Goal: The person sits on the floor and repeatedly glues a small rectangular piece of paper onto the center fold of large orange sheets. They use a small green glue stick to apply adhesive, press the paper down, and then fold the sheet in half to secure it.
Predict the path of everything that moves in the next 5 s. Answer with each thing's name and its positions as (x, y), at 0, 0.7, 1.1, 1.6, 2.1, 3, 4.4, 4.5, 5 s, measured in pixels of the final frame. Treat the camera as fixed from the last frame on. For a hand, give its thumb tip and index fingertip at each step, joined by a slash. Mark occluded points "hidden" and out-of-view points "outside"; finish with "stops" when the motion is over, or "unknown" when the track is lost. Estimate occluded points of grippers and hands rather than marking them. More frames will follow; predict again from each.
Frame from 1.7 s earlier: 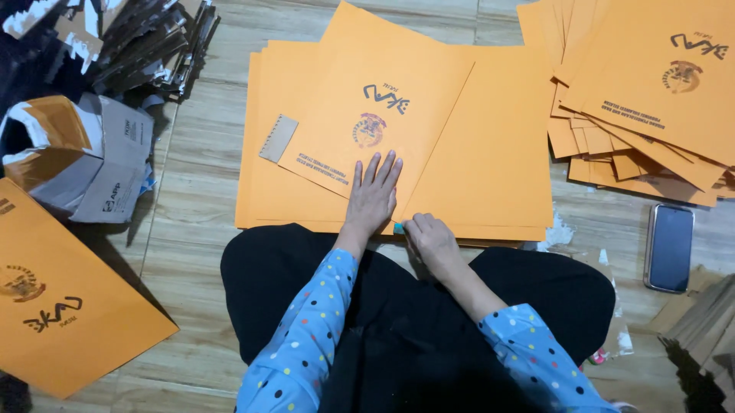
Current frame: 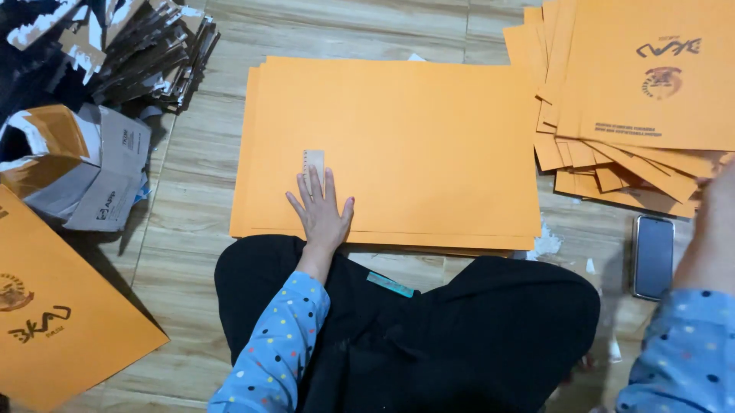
orange printed folder sheet: (396, 147) (396, 146) (395, 144) (396, 142) (395, 140) (393, 140) (391, 146) (392, 146) (433, 117)
small rectangular brown paper piece: (314, 171) (310, 171) (310, 171) (310, 171) (310, 171) (310, 171) (207, 195) (200, 203) (200, 203)
left hand: (354, 199)/(331, 170) (390, 232)/(385, 195) (390, 227)/(384, 196) (463, 183)/(462, 178) (469, 186)/(465, 177) (461, 192)/(461, 193) (207, 190)/(188, 174) (196, 197)/(177, 185) (267, 155)/(219, 132)
right hand: (711, 153)/(719, 155) (530, 200)/(541, 200) (529, 187)/(537, 188) (459, 208)/(490, 156) (462, 210)/(487, 154) (524, 153)/(500, 153) (512, 181)/(516, 171) (513, 182)/(517, 169) (554, 191)/(564, 168)

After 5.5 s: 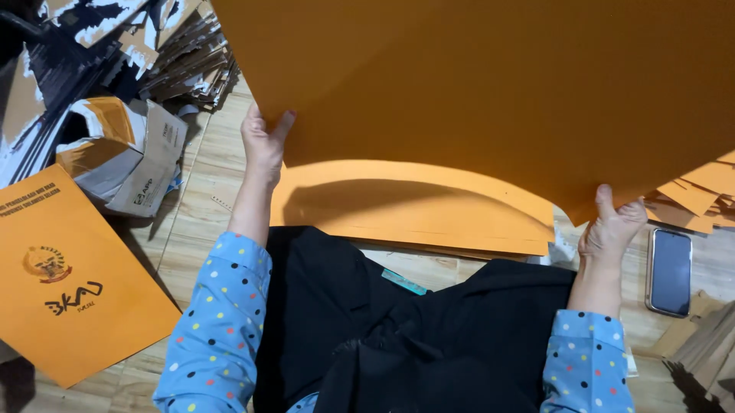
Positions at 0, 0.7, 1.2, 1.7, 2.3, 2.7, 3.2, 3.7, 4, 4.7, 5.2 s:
orange printed folder sheet: (471, 80) (463, 94) (497, 98) (451, 136) (429, 133) (429, 136) (430, 134) (425, 140) stops
small rectangular brown paper piece: (225, 197) (225, 197) (225, 197) (225, 197) (225, 197) (225, 197) (225, 197) (223, 209) (222, 193) (359, 202) (354, 203)
left hand: (293, 113)/(282, 98) (308, 146)/(290, 126) (352, 171)/(351, 157) (365, 180)/(356, 182) (386, 190)/(372, 188) (385, 187)/(371, 183) (307, 172)/(305, 162) (250, 209)/(221, 182) (237, 192)/(209, 172) (367, 230)/(362, 179) (357, 231)/(351, 179)
right hand: (600, 186)/(617, 179) (580, 197)/(598, 202) (641, 177)/(643, 182) (442, 183)/(443, 176) (404, 186)/(413, 174) (449, 178)/(476, 140) (449, 178)/(478, 142) (445, 183)/(471, 147) stops

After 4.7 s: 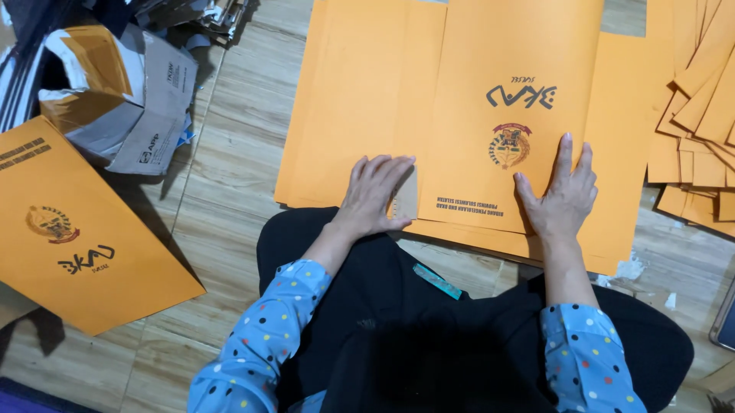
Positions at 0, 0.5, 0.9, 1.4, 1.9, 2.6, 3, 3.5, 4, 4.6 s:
left hand: (409, 225)/(412, 162) (397, 224)/(398, 162) (397, 227)/(399, 165) (398, 226)/(403, 186) (399, 226)/(402, 186) (399, 226)/(402, 185) (400, 226)/(400, 170) (400, 228)/(400, 198) (399, 222)/(399, 205) (401, 227)/(400, 207)

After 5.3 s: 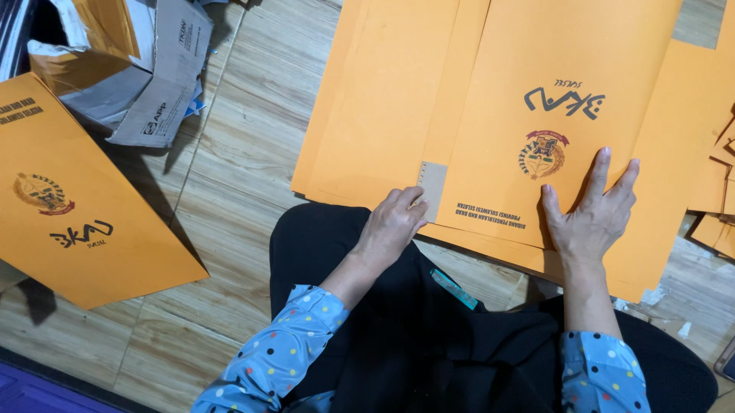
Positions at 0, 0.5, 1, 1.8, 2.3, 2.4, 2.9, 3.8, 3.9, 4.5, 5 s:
left hand: (421, 225)/(425, 203) (427, 227)/(422, 211) (431, 226)/(423, 209) (418, 194)/(430, 190) (430, 216)/(425, 199) (432, 218)/(425, 195) (433, 211)/(439, 186) (446, 220)/(446, 186) stops

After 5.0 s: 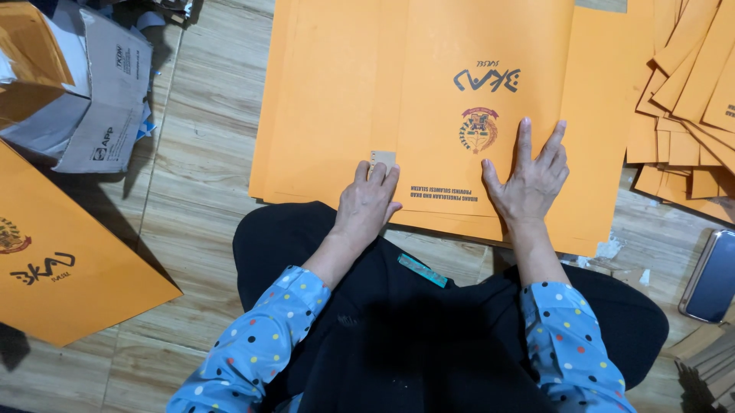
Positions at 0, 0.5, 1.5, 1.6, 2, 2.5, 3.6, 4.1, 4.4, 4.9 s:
orange printed folder sheet: (479, 101) (478, 102) (479, 98) (478, 97) (478, 95) (473, 101) (472, 105) (446, 91) stops
small rectangular brown paper piece: (382, 170) (382, 170) (319, 126) stops
left hand: (399, 207)/(395, 171) (398, 207)/(394, 171) (463, 187)/(497, 157) (467, 186)/(499, 157) (462, 190)/(496, 156) (460, 191)/(494, 157) (520, 208)/(548, 186) (487, 208)/(503, 177) (483, 207)/(488, 151) (482, 207)/(491, 148)
right hand: (483, 160)/(526, 118) (482, 160)/(523, 119) (529, 190)/(599, 153) (539, 198)/(610, 161) (549, 135)/(632, 103) (561, 16)/outside (536, 223)/(595, 176) (528, 191)/(588, 155) (491, 171)/(555, 133) (536, 88)/(614, 61)

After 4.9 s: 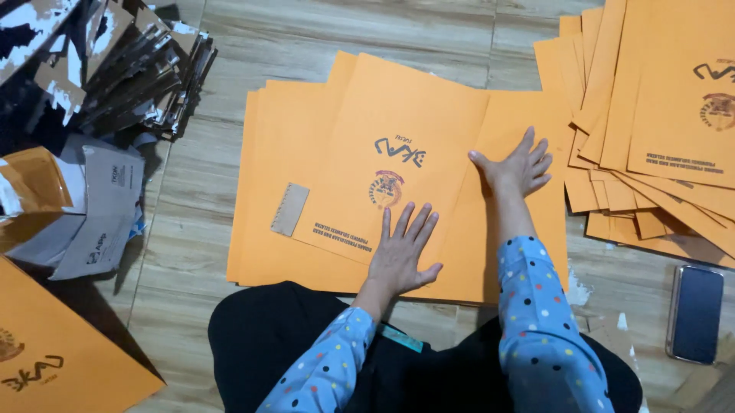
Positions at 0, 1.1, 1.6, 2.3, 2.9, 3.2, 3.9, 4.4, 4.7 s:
orange printed folder sheet: (390, 168) (388, 170) (383, 181) (386, 181) (388, 175) (389, 168) (387, 165) (387, 170) (387, 173)
small green glue stick: (402, 338) (402, 338) (402, 338) (382, 315) (428, 272) (439, 222) (477, 116) (423, 303) (416, 344)
left hand: (438, 268)/(436, 214) (430, 258)/(434, 216) (410, 294)/(413, 261) (376, 313)/(365, 311) (406, 254)/(409, 230) (408, 247)/(414, 214) (406, 240)/(413, 207) (404, 245)/(410, 214) (403, 249)/(404, 217)
right hand: (471, 158)/(531, 131) (447, 225)/(501, 184) (417, 313)/(465, 262) (397, 315)/(392, 308) (433, 284)/(433, 269) (448, 228)/(448, 221) (479, 133)/(486, 123) (426, 316)/(431, 306) (441, 271)/(442, 266)

